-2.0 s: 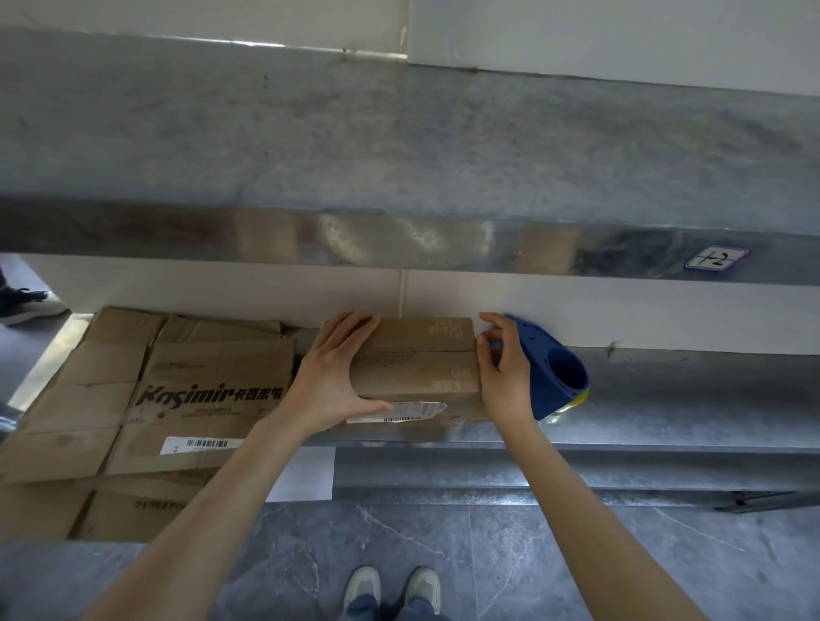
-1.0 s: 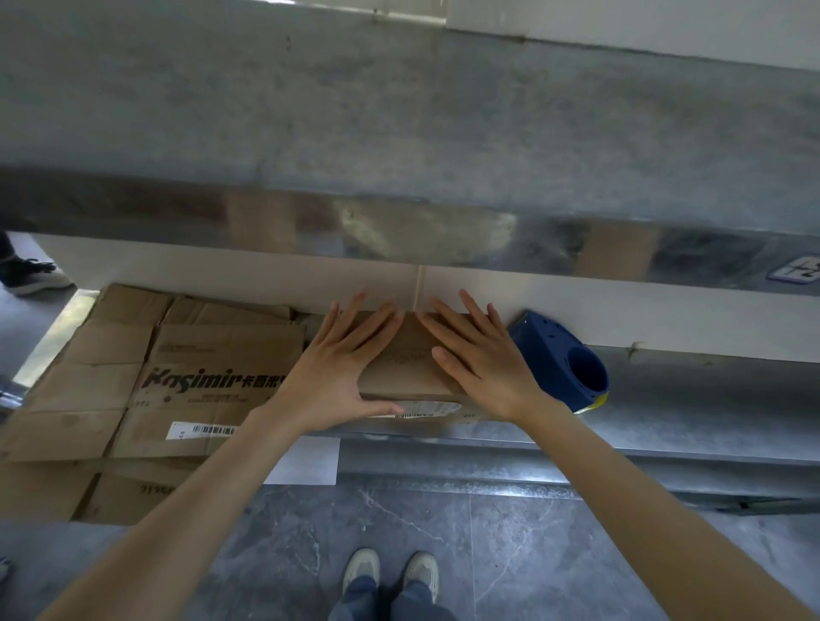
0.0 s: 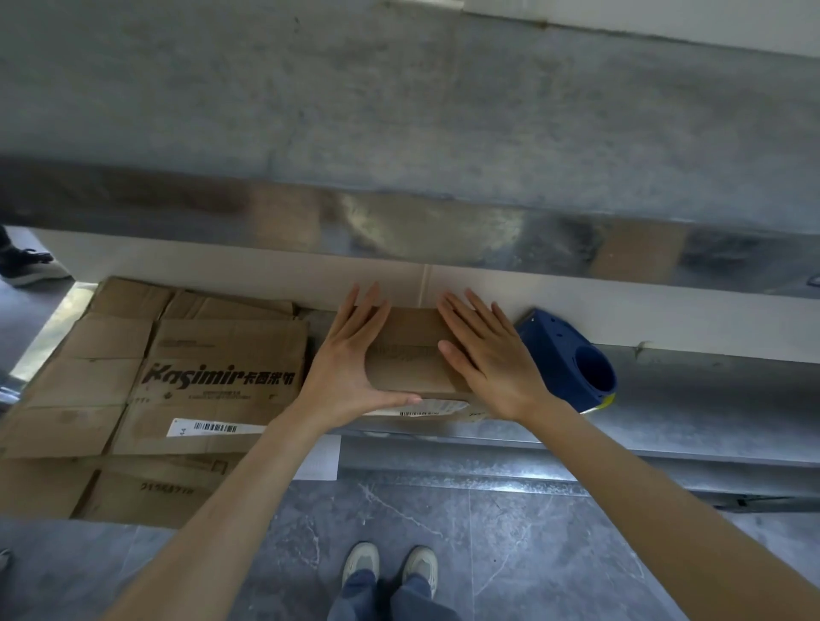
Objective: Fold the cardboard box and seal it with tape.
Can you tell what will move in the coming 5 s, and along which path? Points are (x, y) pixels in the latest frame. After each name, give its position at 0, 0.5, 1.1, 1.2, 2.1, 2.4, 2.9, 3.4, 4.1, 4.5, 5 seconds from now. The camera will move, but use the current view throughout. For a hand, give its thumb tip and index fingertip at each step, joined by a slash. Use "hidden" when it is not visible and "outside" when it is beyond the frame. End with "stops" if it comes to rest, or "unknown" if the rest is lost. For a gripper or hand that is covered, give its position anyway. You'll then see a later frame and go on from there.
small brown cardboard box: (414, 359) (412, 358) (409, 358) (409, 360) (422, 362) (426, 365) (452, 374) (454, 369) (452, 370) (475, 381) (494, 389)
blue tape dispenser: (568, 361) (568, 361) (568, 361) (568, 361) (568, 361) (568, 361) (568, 361) (568, 365) (564, 359) (603, 340) (615, 393)
left hand: (424, 395)/(387, 295) (421, 396)/(410, 314) (421, 393)/(399, 308) (421, 394)/(402, 308) (408, 389)/(405, 310) (406, 382)/(400, 306) (437, 396)/(407, 343) (450, 416)/(425, 359) (446, 426)/(427, 362) (469, 403)/(445, 345) (497, 374)/(507, 339)
right hand: (445, 341)/(441, 297) (449, 341)/(433, 302) (442, 343)/(428, 303) (445, 339)/(435, 301) (474, 341)/(475, 310) (469, 338)/(474, 315) (539, 351)/(530, 318) (550, 384)/(544, 329) (563, 379)/(536, 320) (591, 352)/(582, 304) (619, 430)/(602, 400)

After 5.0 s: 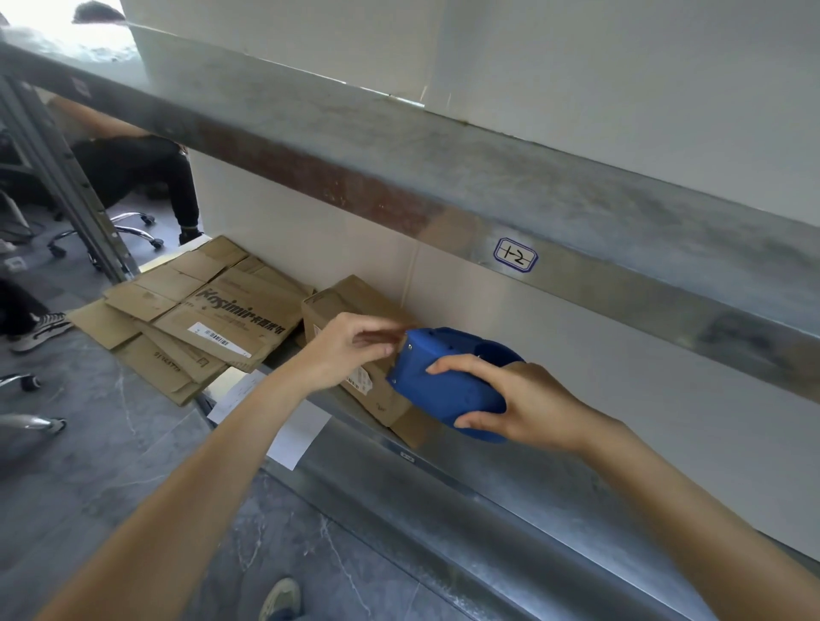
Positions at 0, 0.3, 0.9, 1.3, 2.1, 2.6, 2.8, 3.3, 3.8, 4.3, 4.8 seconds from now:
blue tape dispenser: (455, 380) (449, 387) (455, 395) (511, 407) (529, 410) (522, 403) (522, 402) (522, 401) (517, 395) (526, 382) (488, 378)
left hand: (389, 348)/(409, 327) (385, 362)/(407, 353) (378, 367)/(403, 357) (347, 373)/(356, 356) (387, 387)/(390, 349) (383, 386)/(388, 362) (382, 383)/(388, 363) (380, 378)/(384, 359) (386, 382)/(386, 359) (405, 394)/(416, 342) (365, 409)/(392, 363)
right hand: (455, 420)/(431, 369) (451, 425)/(424, 372) (455, 417)/(425, 379) (511, 426)/(484, 395) (524, 422)/(500, 391) (517, 412)/(493, 382) (516, 413)/(493, 382) (516, 413)/(492, 380) (512, 405)/(487, 372) (517, 391)/(492, 355) (484, 394)/(454, 362)

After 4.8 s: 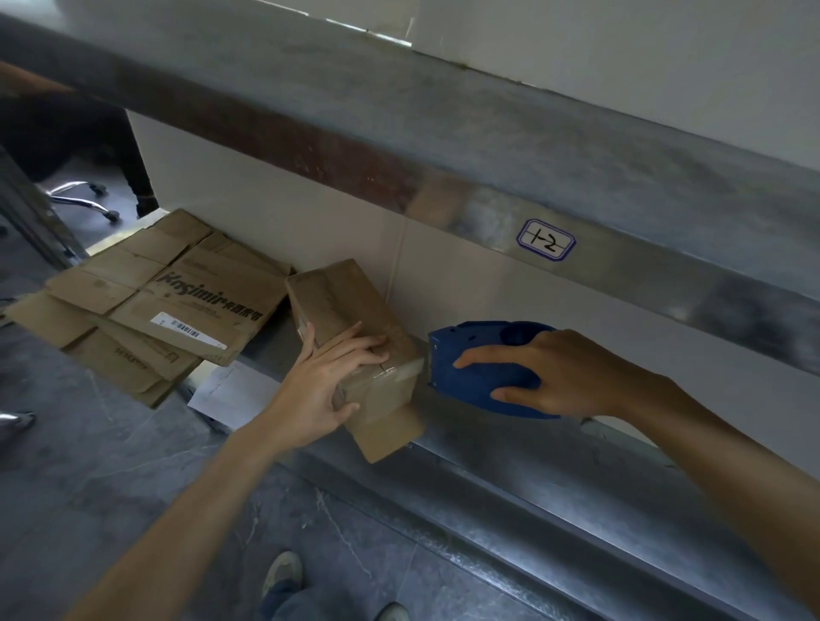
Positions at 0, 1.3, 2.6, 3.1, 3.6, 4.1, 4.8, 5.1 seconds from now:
small brown cardboard box: (356, 343) (342, 350) (335, 346) (338, 347) stops
blue tape dispenser: (493, 366) (464, 367) (441, 353) (459, 381) (458, 381) (465, 390) stops
left hand: (358, 402)/(385, 351) (355, 396)/(370, 345) (356, 397)/(372, 347) (355, 395)/(371, 344) (359, 397)/(369, 340) (355, 401)/(329, 334) (324, 394)/(317, 339) (325, 382)/(321, 339)
right hand: (490, 384)/(455, 351) (465, 401)/(434, 357) (427, 391)/(401, 351) (441, 402)/(446, 340) (437, 408)/(461, 337) (397, 387)/(403, 321) (376, 371)/(375, 339) (375, 365)/(375, 343)

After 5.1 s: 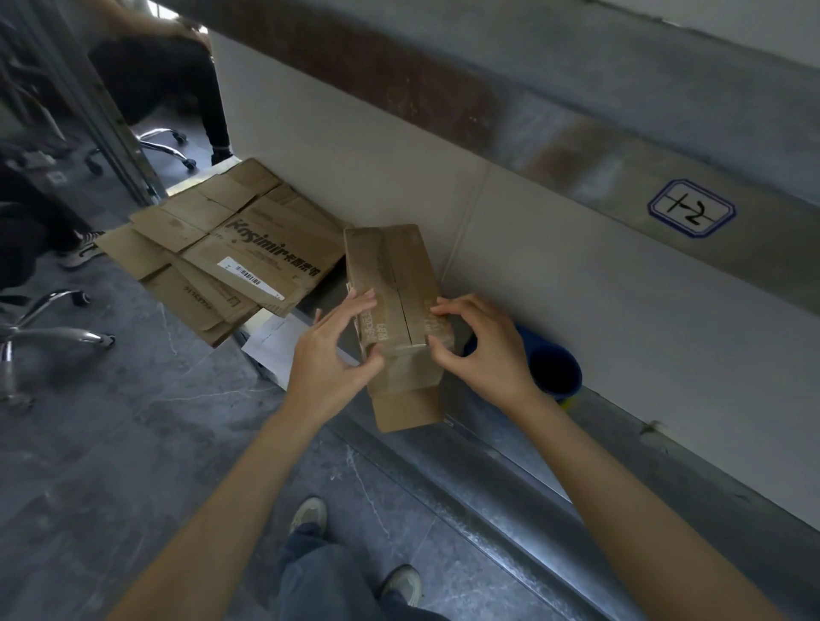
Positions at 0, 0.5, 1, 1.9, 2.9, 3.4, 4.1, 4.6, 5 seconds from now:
left hand: (378, 345)/(378, 301) (373, 349)/(377, 303) (359, 353)/(378, 298) (357, 340)/(374, 298) (394, 361)/(373, 296) (403, 355)/(370, 297) (381, 370)/(372, 297) (394, 358)/(371, 297) (399, 362)/(381, 299)
right hand: (430, 336)/(432, 313) (441, 335)/(432, 312) (455, 343)/(435, 310) (451, 318)/(438, 310) (433, 349)/(430, 302) (419, 347)/(429, 310) (446, 351)/(433, 305) (412, 353)/(429, 313) (434, 339)/(439, 287)

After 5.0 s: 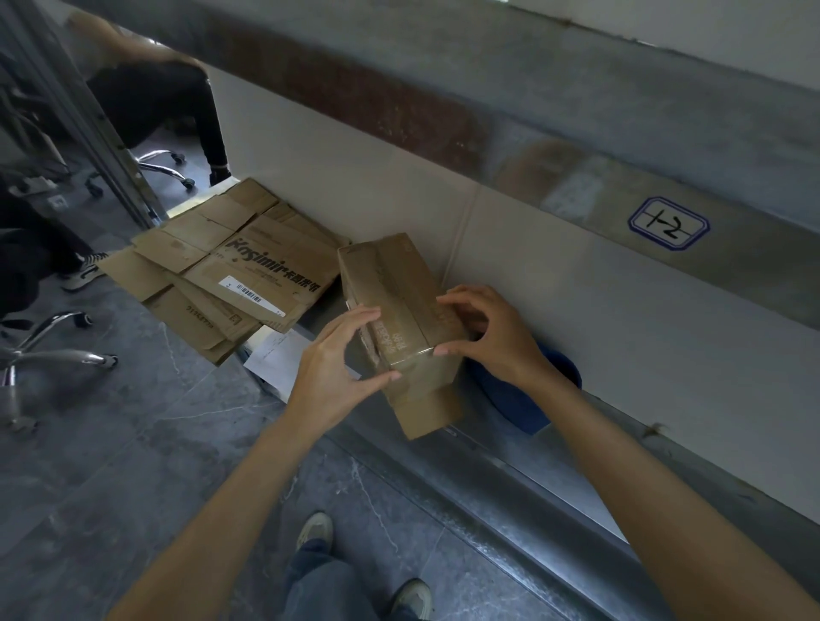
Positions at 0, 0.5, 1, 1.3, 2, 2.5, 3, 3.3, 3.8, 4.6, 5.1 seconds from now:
small brown cardboard box: (401, 323) (394, 307) (370, 296) (373, 295) (367, 295) (359, 303) (346, 317) (328, 304) (330, 293) (417, 332) (416, 325)
left hand: (400, 375)/(380, 313) (368, 311)/(369, 247) (366, 315)/(360, 267) (367, 318)/(381, 262) (367, 319)/(380, 261) (359, 326)/(363, 266) (320, 331)/(346, 257) (282, 339)/(315, 262) (335, 363)/(299, 291) (414, 384)/(392, 345) (423, 356)/(405, 326)
right hand: (434, 351)/(437, 300) (446, 338)/(442, 293) (426, 294)/(446, 289) (431, 296)/(449, 292) (414, 289)/(442, 290) (374, 347)/(454, 307) (409, 369)/(460, 309) (412, 349)/(440, 284) (414, 324)/(430, 270) (460, 367)/(452, 305) (467, 335)/(452, 296)

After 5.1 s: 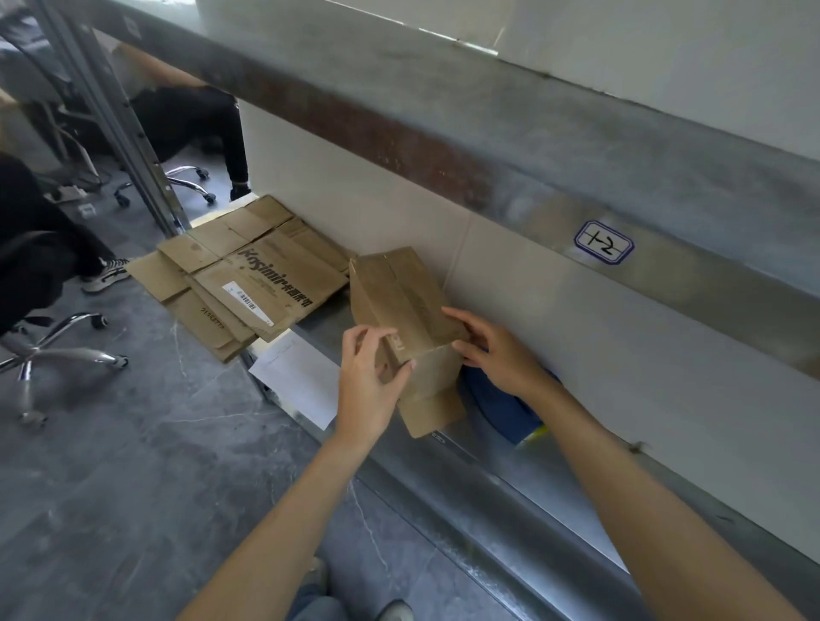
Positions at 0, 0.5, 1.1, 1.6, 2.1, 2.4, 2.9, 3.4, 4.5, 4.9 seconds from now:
blue tape dispenser: (510, 402) (510, 402) (508, 388) (505, 386) (527, 384) (531, 387) (506, 401) (501, 402) (552, 404) (546, 402)
left hand: (414, 362)/(399, 333) (400, 361)/(380, 319) (391, 372)/(369, 318) (395, 371)/(376, 308) (394, 362)/(381, 317) (423, 332)/(426, 305) (424, 359)/(462, 359) (427, 355)/(447, 354) (393, 364)/(377, 364) (393, 360)/(378, 355)
right hand: (456, 344)/(444, 308) (491, 362)/(497, 320) (491, 400)/(504, 343) (491, 397)/(506, 339) (516, 377)/(521, 330) (518, 402)/(507, 350) (495, 427)/(478, 370) (489, 426)/(472, 367) (539, 424)/(523, 372) (535, 422)/(520, 369)

